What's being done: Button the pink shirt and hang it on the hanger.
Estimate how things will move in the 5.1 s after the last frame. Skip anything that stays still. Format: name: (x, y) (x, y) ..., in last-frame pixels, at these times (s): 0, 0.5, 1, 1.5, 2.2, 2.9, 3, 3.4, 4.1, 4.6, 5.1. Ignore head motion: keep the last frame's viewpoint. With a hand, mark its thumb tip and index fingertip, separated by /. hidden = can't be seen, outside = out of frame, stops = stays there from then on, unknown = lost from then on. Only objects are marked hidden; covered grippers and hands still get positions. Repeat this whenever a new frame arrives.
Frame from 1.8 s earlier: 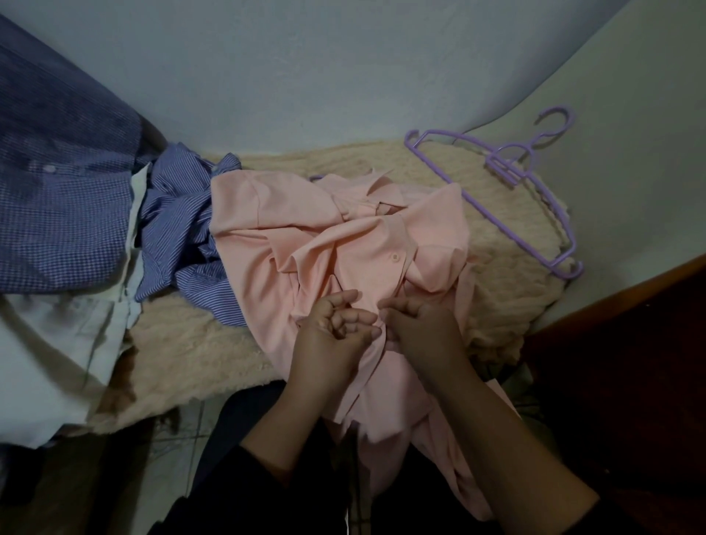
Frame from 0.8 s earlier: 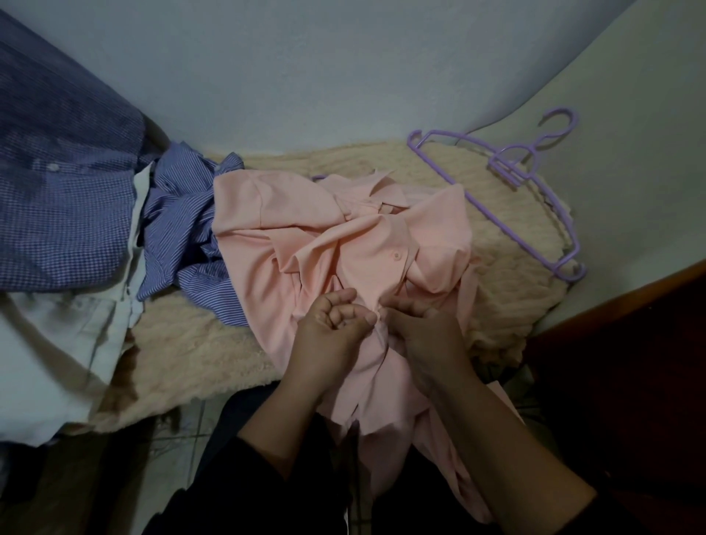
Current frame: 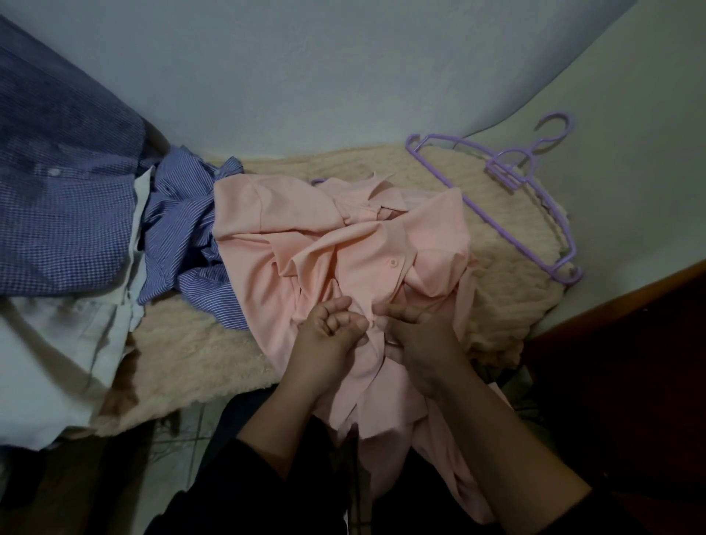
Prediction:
pink button-up shirt: (360, 285) (366, 289) (363, 274) (362, 273) (372, 282) (372, 278) (372, 281) (371, 282) (374, 278) outside hidden
purple plastic hanger: (318, 182) (318, 182) hidden hidden (374, 175) (373, 179) (373, 183) (371, 182) (375, 176) outside hidden
left hand: (363, 320)/(354, 300) (363, 249)/(356, 230) (358, 158)/(352, 151) (354, 163)/(349, 154) (337, 171)/(361, 149) (339, 146)/(352, 144) (344, 148)/(341, 143) (339, 166)/(328, 168) (338, 131)/(329, 145) outside unknown
right hand: (376, 318)/(371, 307) (386, 250)/(378, 239) (380, 162)/(373, 158) (393, 177)/(372, 174) (427, 191)/(396, 174) (433, 166)/(436, 151) (432, 173)/(440, 156) (400, 182)/(405, 181) (377, 163)/(384, 161) unknown

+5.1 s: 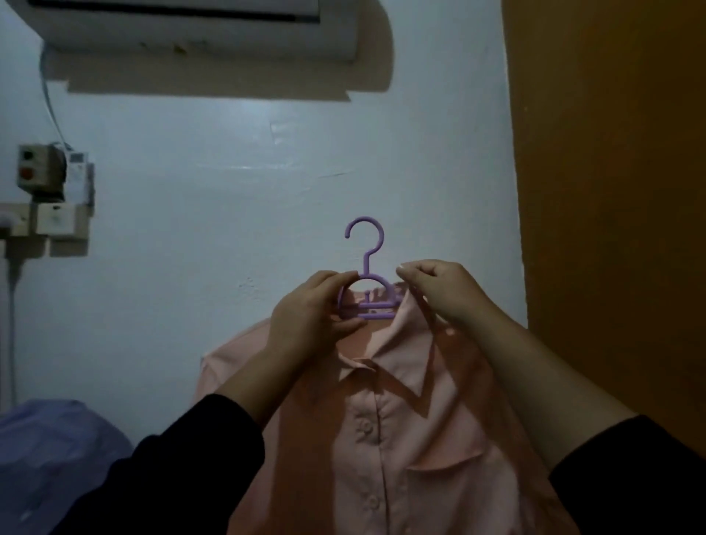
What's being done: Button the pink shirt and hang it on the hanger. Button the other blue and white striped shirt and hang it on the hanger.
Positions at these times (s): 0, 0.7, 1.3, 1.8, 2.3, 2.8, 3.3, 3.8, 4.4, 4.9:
pink button-up shirt: (370, 441) (294, 432) (287, 462) (247, 493) (197, 503) outside outside outside stops
purple plastic hanger: (367, 302) (281, 273) (287, 289) (238, 309) (199, 308) outside hidden hidden hidden hidden
left hand: (359, 325)/(356, 276) (278, 295)/(266, 248) (280, 312)/(272, 260) (235, 342)/(216, 265) (85, 409)/(65, 328) outside outside (106, 528)/(96, 492) outside outside
right hand: (399, 268)/(394, 272) (425, 301)/(417, 310) (322, 294)/(330, 250) (246, 316)/(252, 258) (201, 320)/(213, 269) (51, 422)/(80, 378) outside/(19, 438) (129, 528)/(158, 476) outside outside

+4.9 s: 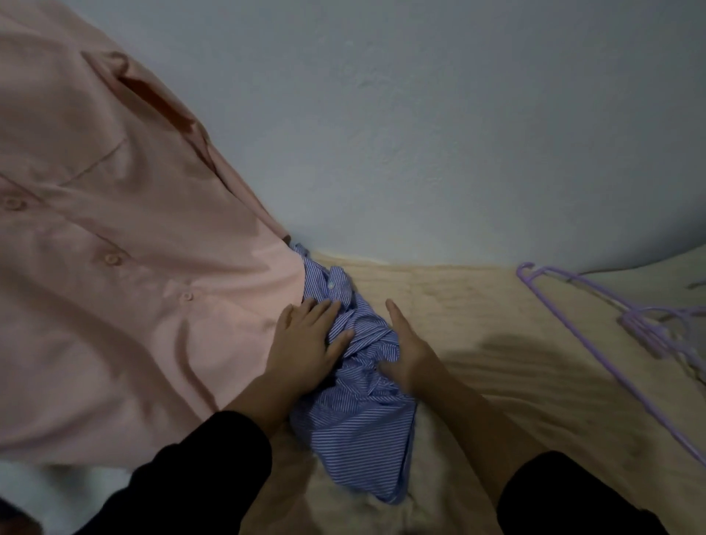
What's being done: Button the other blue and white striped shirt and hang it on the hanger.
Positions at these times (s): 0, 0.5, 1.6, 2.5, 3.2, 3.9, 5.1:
blue and white striped shirt: (355, 386) (474, 371) (443, 379) (434, 399) hidden outside hidden
left hand: (350, 329)/(338, 298) (463, 377)/(436, 316) (414, 280)/(411, 266) (423, 64)/outside (600, 5)/outside (416, 274)/(405, 215) unknown
right hand: (369, 364)/(385, 293) (539, 368)/(563, 305) (416, 296)/(441, 270) (604, 76)/(648, 15) outside (518, 122)/(540, 114) unknown

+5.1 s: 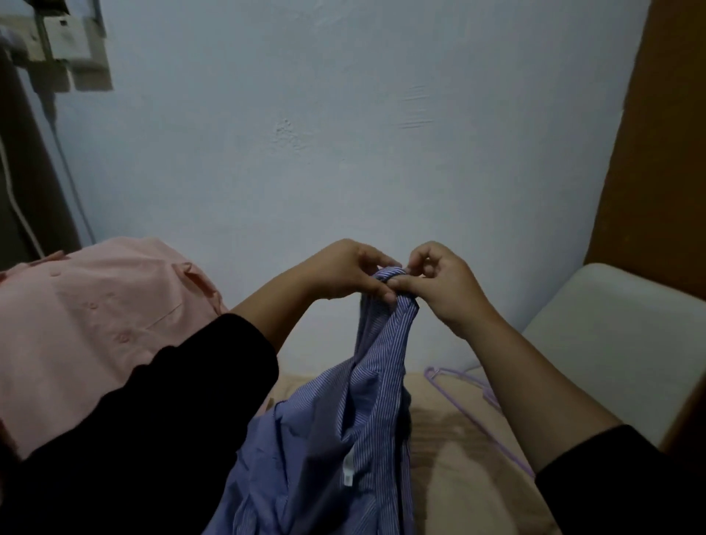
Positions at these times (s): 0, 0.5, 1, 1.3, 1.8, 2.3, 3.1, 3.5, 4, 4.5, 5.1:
blue and white striped shirt: (336, 430) (376, 416) (390, 418) (379, 418) (368, 398) (410, 331) (405, 313) (396, 322) (434, 301) (408, 288) (399, 452)
left hand: (393, 303)/(403, 271) (394, 270)/(410, 259) (420, 296)/(437, 291) (402, 278)/(422, 277) (382, 250)/(416, 253) (369, 181)/(406, 177) (319, 115)/(345, 75) (295, 106)/(318, 67) (282, 49)/outside (272, 128)/(263, 92) (337, 383)/(335, 366)
right hand: (391, 283)/(407, 269) (424, 305)/(432, 300) (433, 282)/(447, 274) (425, 311)/(431, 301) (409, 329)/(400, 314) (435, 266)/(427, 254) (494, 248)/(477, 237) (540, 229)/(505, 230) (582, 152)/(576, 101) (511, 139)/(506, 106) (452, 393)/(439, 387)

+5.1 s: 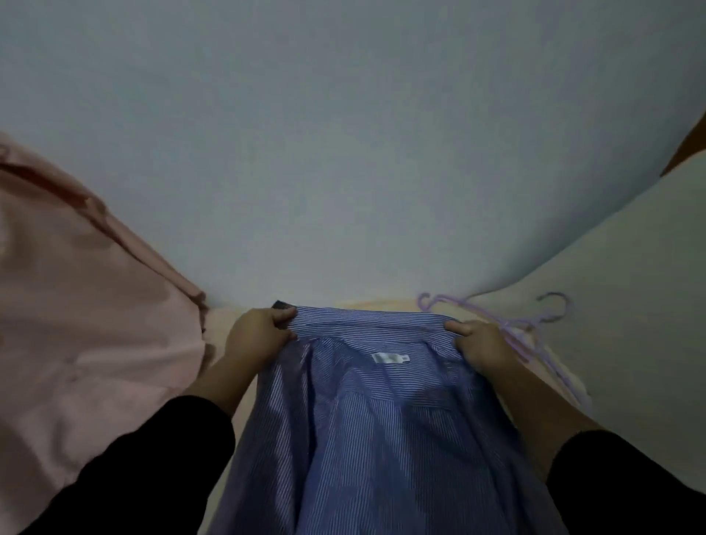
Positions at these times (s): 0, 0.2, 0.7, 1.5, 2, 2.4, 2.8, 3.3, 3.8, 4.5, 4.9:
blue and white striped shirt: (386, 436) (387, 434) (404, 461) (408, 475) (399, 486) (399, 490) (376, 487) (385, 493) (395, 487) (366, 504) (362, 519)
purple plastic hanger: (516, 344) (516, 344) (516, 344) (482, 328) (432, 379) (411, 382) (371, 379) (371, 388) (366, 379) stops
left hand: (296, 334)/(293, 307) (311, 343)/(308, 319) (390, 388)/(386, 373) (400, 407)/(390, 378) (304, 376)/(303, 371) (340, 375)/(339, 350) (351, 403)/(340, 370) (364, 422)/(341, 377) (363, 421)/(346, 385) (364, 420)/(352, 389) (357, 456)/(327, 426)
right hand: (460, 341)/(442, 331) (451, 348)/(446, 342) (496, 370)/(511, 360) (490, 388)/(526, 353) (474, 430)/(476, 363) (456, 427)/(452, 358) (400, 420)/(411, 354) (460, 389)/(454, 378) (489, 365)/(483, 359) (385, 436)/(382, 405) (379, 457)/(383, 432)

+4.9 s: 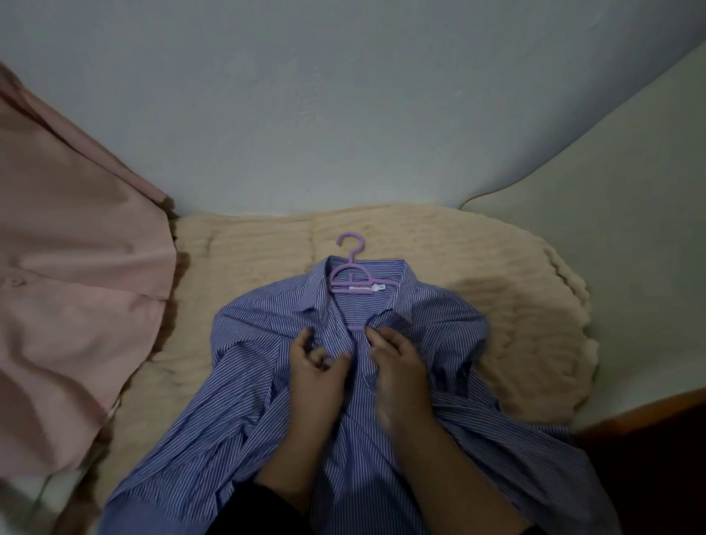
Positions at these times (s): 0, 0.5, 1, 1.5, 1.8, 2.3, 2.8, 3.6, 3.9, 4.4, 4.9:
blue and white striped shirt: (353, 408) (358, 395) (363, 422) (366, 432) (355, 418) (353, 417) (356, 425) (357, 431) (357, 433) (356, 432) (362, 458)
left hand: (347, 353)/(315, 327) (355, 276)/(321, 239) (322, 365)/(301, 326) (340, 417)/(310, 374) (330, 367)/(294, 345) (344, 366)/(308, 352) (357, 371)/(311, 330) (359, 373)/(330, 341) (362, 378)/(333, 343) (362, 371)/(352, 366) (325, 462)/(306, 416)
right hand: (369, 354)/(374, 332) (388, 288)/(390, 275) (461, 362)/(455, 353) (402, 430)/(392, 432) (374, 367)/(360, 372) (353, 371)/(351, 370) (367, 366)/(363, 369) (372, 367)/(367, 372) (364, 362)/(361, 376) (373, 364)/(382, 356) (445, 477)/(446, 473)

